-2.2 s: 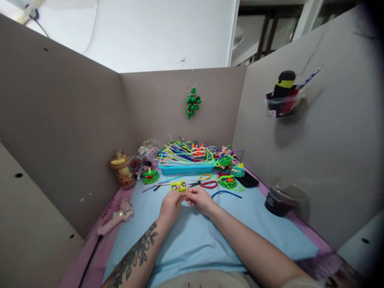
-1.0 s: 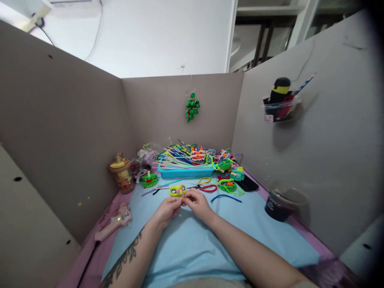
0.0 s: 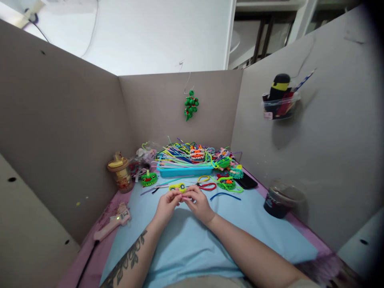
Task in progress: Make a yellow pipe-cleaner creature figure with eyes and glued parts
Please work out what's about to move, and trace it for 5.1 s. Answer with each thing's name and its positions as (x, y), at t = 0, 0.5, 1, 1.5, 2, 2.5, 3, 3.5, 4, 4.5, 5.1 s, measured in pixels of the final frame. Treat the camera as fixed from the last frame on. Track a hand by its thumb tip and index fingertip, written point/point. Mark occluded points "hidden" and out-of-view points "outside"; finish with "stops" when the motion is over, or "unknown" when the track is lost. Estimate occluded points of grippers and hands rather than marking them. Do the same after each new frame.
left hand: (182, 195)/(183, 196) (182, 198)/(184, 199) (179, 196)/(182, 194) (183, 199)/(186, 195) (182, 200)/(185, 198) (184, 196)/(185, 200) (179, 192)/(181, 193) (184, 198)/(183, 203) (185, 201)/(180, 208) (186, 199)/(188, 200) (183, 199)/(186, 201)

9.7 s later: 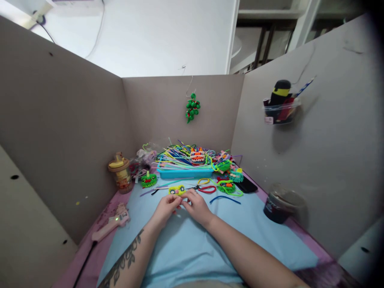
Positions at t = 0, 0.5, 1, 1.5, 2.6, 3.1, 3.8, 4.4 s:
left hand: (183, 199)/(182, 203) (183, 201)/(183, 200) (183, 201)/(182, 204) (184, 203)/(183, 207) (183, 199)/(183, 198) (183, 198)/(183, 196) (142, 201)/(142, 195) (113, 222)/(115, 218)
right hand: (183, 201)/(180, 199) (183, 202)/(181, 201) (183, 202)/(181, 204) (183, 203)/(181, 203) (182, 204)/(179, 201) (184, 203)/(181, 202) (186, 199)/(184, 199) (188, 194)/(188, 195)

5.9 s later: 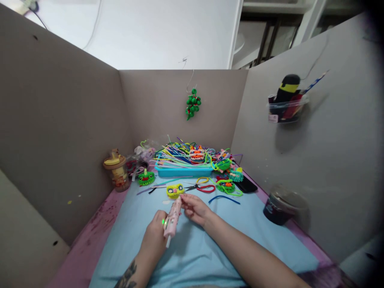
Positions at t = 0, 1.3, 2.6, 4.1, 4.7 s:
small pink pipe-cleaner piece: (181, 197) (182, 196) (182, 196) (185, 202) (188, 192)
right hand: (182, 198)/(182, 198) (183, 197)/(183, 197) (183, 197)/(183, 198) (185, 203)/(187, 203) (189, 192)/(190, 194)

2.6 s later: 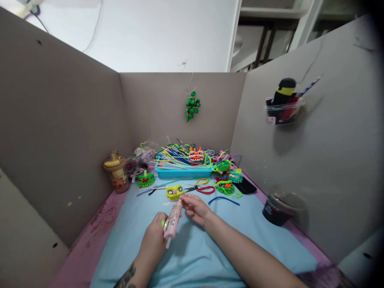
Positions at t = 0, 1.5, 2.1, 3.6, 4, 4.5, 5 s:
pink hot glue gun: (172, 221) (175, 224) (170, 224) (118, 223) stops
small pink pipe-cleaner piece: (182, 198) (185, 203) (187, 193) (185, 196) (185, 195) (186, 191) (178, 192)
left hand: (170, 226)/(169, 227) (170, 227)/(171, 229) (164, 227)/(166, 221) (186, 200)/(185, 202) (184, 198)/(184, 202) (149, 188)/(149, 188) (142, 189)/(142, 190)
right hand: (182, 199)/(183, 199) (185, 204)/(187, 204) (189, 193)/(190, 195) (186, 193)/(185, 195) (186, 193)/(185, 195) (186, 191)/(187, 194) (180, 191)/(178, 192)

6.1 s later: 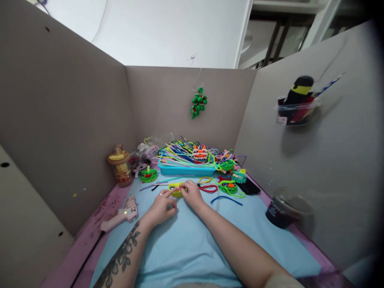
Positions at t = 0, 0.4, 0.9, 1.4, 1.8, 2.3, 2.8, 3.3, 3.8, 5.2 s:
left hand: (173, 209)/(177, 210) (173, 209)/(177, 210) (173, 206)/(176, 208) (157, 193)/(159, 195) (110, 191)/(112, 193) (168, 195)/(174, 187) (169, 200)/(176, 188) (163, 198)/(172, 184) (167, 200)/(176, 188) (168, 198)/(175, 186)
right hand: (183, 188)/(179, 189) (189, 191)/(180, 187) (187, 190)/(178, 185) (188, 189)/(183, 184) (187, 190)/(182, 185) (187, 192)/(180, 185) (186, 194)/(177, 187) (190, 191)/(182, 183) (186, 194)/(177, 187) (187, 196)/(177, 185)

